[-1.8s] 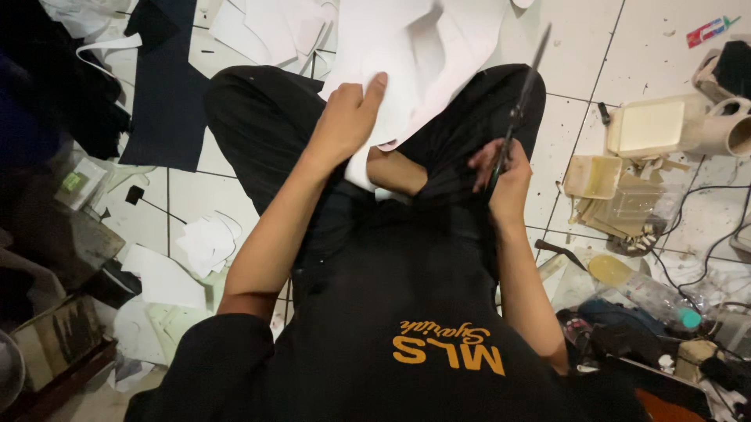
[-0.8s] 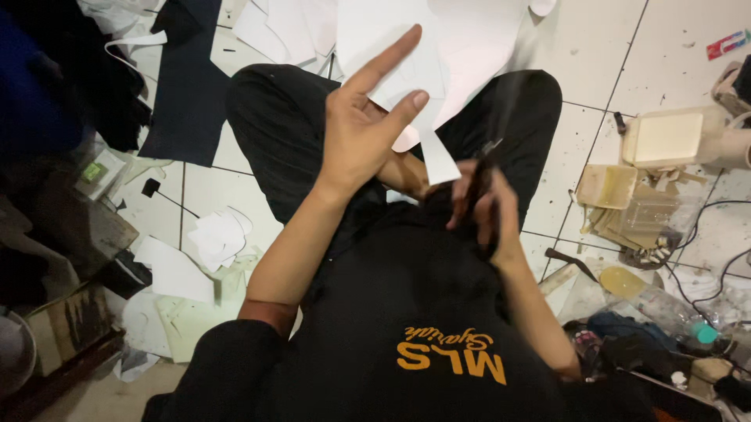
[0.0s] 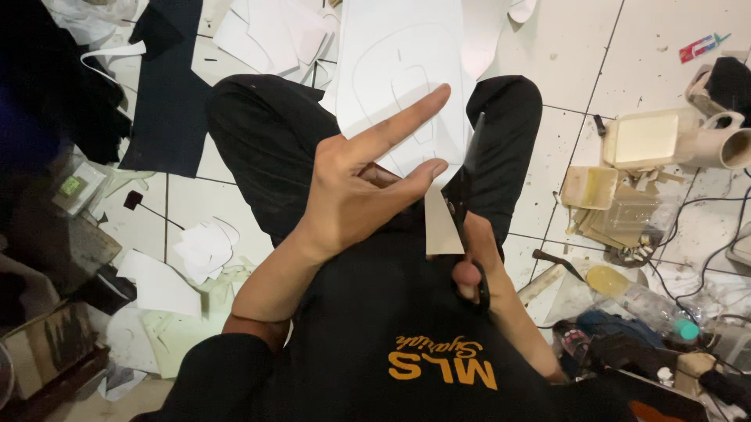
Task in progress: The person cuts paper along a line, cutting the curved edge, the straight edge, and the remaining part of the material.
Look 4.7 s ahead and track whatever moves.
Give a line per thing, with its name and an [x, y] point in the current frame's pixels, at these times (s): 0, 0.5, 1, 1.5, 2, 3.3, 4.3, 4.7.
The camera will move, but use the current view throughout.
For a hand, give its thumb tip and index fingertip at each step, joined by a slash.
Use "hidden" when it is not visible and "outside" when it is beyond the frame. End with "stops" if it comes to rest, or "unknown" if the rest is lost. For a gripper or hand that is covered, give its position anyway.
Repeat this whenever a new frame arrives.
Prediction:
white paper piece with pencil outline: [401, 88] [403, 84] [405, 80] [420, 99] [422, 106] [435, 150] [416, 161] [399, 160]
left hand: [436, 167]/[438, 110] [438, 161]/[440, 107] [438, 168]/[437, 107] [434, 141]/[409, 79] [436, 148]/[413, 92] [449, 136]/[438, 122] [434, 153]/[432, 141] [426, 137]/[421, 124]
right hand: [470, 278]/[435, 246] [462, 265]/[433, 202] [465, 281]/[432, 239] [463, 276]/[431, 242] [460, 268]/[430, 234] [459, 259]/[424, 239] [463, 280]/[431, 240] [478, 277]/[441, 261]

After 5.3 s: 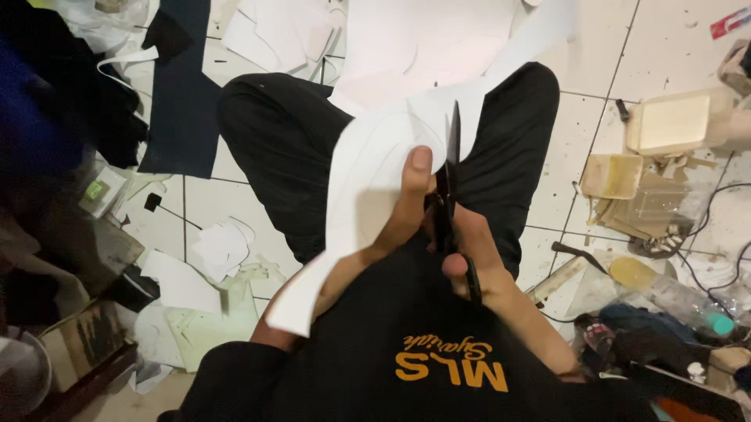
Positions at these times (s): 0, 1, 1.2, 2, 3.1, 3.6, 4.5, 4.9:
large black scissors: [448, 193] [451, 198] [453, 199] [454, 198] [464, 187] [460, 194] [453, 210] [454, 215]
white paper piece with pencil outline: [381, 164] [386, 163] [381, 160] [387, 163] [406, 104] [396, 127] [399, 120] [412, 126]
left hand: [458, 151]/[443, 186] [436, 178]/[424, 149] [432, 177]/[421, 153] [446, 187]/[434, 193] [420, 162]/[313, 94] [433, 158]/[398, 111] [426, 172]/[411, 96] [434, 176]/[414, 107]
right hand: [456, 277]/[429, 244] [459, 285]/[434, 248] [465, 288]/[436, 254] [469, 285]/[434, 252] [476, 269]/[436, 241] [473, 282]/[431, 239] [465, 299]/[446, 270] [463, 299]/[440, 257]

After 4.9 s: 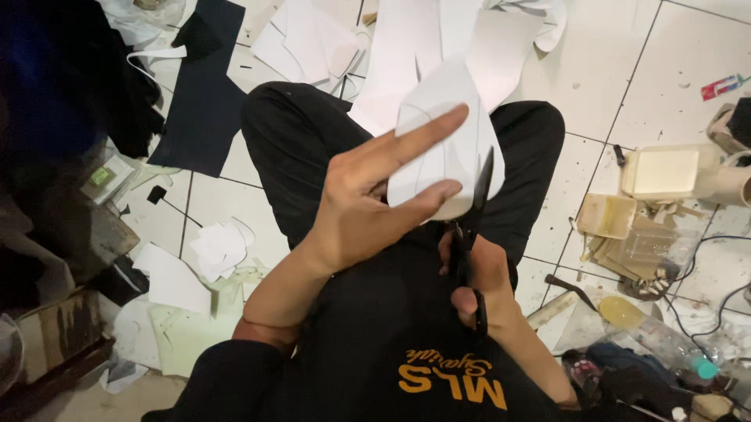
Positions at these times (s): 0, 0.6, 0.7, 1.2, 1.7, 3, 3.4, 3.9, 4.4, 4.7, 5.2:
large black scissors: [467, 232] [471, 227] [474, 231] [483, 218] [626, 166] [460, 192] [460, 192] [456, 203] [454, 212] [453, 219] [456, 221]
white paper piece with pencil outline: [446, 143] [441, 154] [447, 173] [440, 183] [440, 150] [412, 116] [416, 112] [436, 88] [452, 97] [461, 113] [474, 136]
left hand: [459, 191]/[452, 126] [457, 202]/[449, 132] [462, 214]/[456, 145] [444, 210]/[455, 135] [459, 196]/[439, 130] [447, 159]/[437, 114] [445, 157]/[439, 110] [436, 148]/[416, 108] [436, 164]/[425, 108] [433, 170]/[427, 106] [441, 191]/[440, 122]
right hand: [473, 311]/[448, 273] [466, 302]/[452, 279] [472, 305]/[452, 272] [476, 278]/[460, 266] [512, 166]/[534, 163] [469, 266]/[440, 234] [472, 264]/[445, 244] [467, 268]/[434, 254] [463, 283]/[443, 274] [457, 295]/[440, 271] [464, 296]/[438, 274]

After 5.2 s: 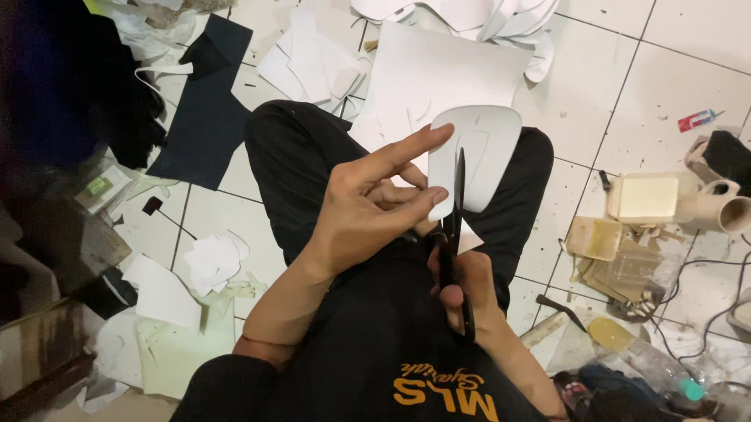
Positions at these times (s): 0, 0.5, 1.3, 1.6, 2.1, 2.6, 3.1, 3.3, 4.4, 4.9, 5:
large black scissors: [454, 234] [456, 236] [457, 233] [458, 227] [463, 216] [456, 235] [460, 240] [461, 240] [465, 238] stops
white paper piece with pencil outline: [474, 152] [473, 166] [457, 171] [456, 184] [456, 185] [468, 179] [467, 193] [463, 194] stops
left hand: [443, 203]/[443, 139] [446, 202]/[453, 146] [430, 172]/[424, 163] [442, 190]/[439, 184] [439, 188]/[434, 188] [445, 198]/[431, 192] [448, 196]/[434, 201] [447, 195]/[434, 199] [445, 202]/[427, 220] [444, 201]/[431, 221] [445, 202]/[434, 223]
right hand: [462, 305]/[435, 286] [468, 305]/[432, 278] [481, 305]/[414, 233] [474, 297]/[426, 263] [441, 264]/[437, 269] [475, 281]/[439, 260] [439, 268]/[433, 270] [446, 274]/[426, 239] [508, 302]/[440, 291] [507, 306]/[455, 298] [511, 305]/[455, 299]

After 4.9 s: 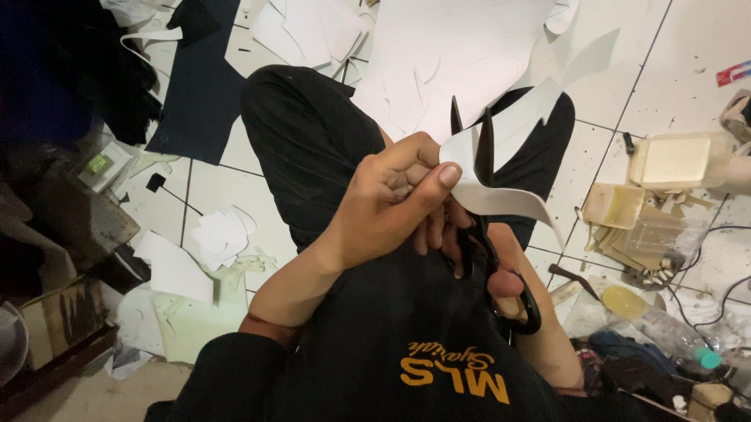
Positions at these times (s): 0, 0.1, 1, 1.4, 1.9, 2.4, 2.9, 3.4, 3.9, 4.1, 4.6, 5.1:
white paper piece with pencil outline: [472, 162] [473, 162] [472, 151] [468, 152] [493, 156] [497, 151] [501, 150] [473, 151] [467, 141] [476, 147] [476, 160] [478, 168]
left hand: [453, 177]/[438, 200] [454, 179]/[442, 201] [448, 198]/[426, 144] [460, 157]/[454, 65] [460, 175]/[485, 91] [463, 177]/[478, 89] [467, 182]/[476, 91] [483, 194]/[459, 105] [455, 152]/[431, 70] [462, 159]/[457, 95] [469, 170]/[464, 122] [471, 178]/[460, 129]
right hand: [524, 296]/[464, 279] [527, 294]/[465, 280] [518, 292]/[476, 277] [513, 286]/[484, 266] [547, 289]/[497, 294] [554, 288]/[463, 248] [519, 304]/[479, 303] [470, 291]/[472, 275] [511, 291]/[468, 271] [520, 300]/[467, 287] [495, 299]/[462, 270] [491, 298]/[466, 270]

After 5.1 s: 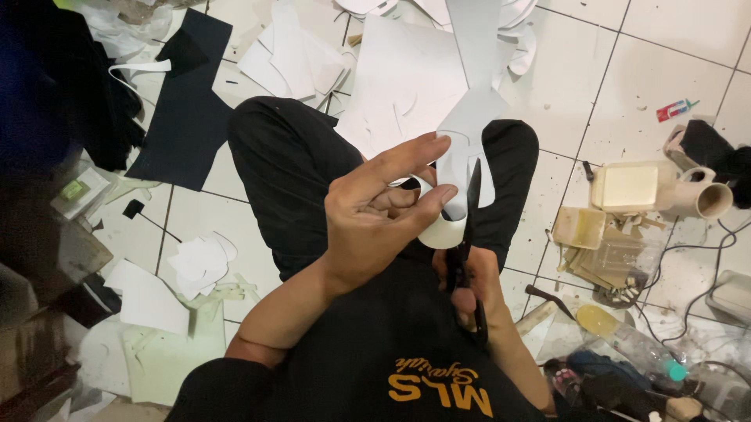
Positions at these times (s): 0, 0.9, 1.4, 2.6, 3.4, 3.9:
large black scissors: [467, 240] [471, 226] [474, 217] [454, 222] [495, 190] [474, 171]
white paper piece with pencil outline: [455, 188] [459, 199] [455, 209] [425, 204] [429, 212] [423, 187]
left hand: [450, 197]/[439, 153] [456, 212]/[449, 159] [453, 219]/[452, 169] [443, 186]/[437, 197] [440, 192]/[431, 196] [437, 221]/[436, 209]
right hand: [472, 308]/[448, 287] [470, 293]/[446, 273] [469, 292]/[423, 232] [474, 297]/[445, 282] [426, 255]/[450, 227] [440, 202]/[453, 205]

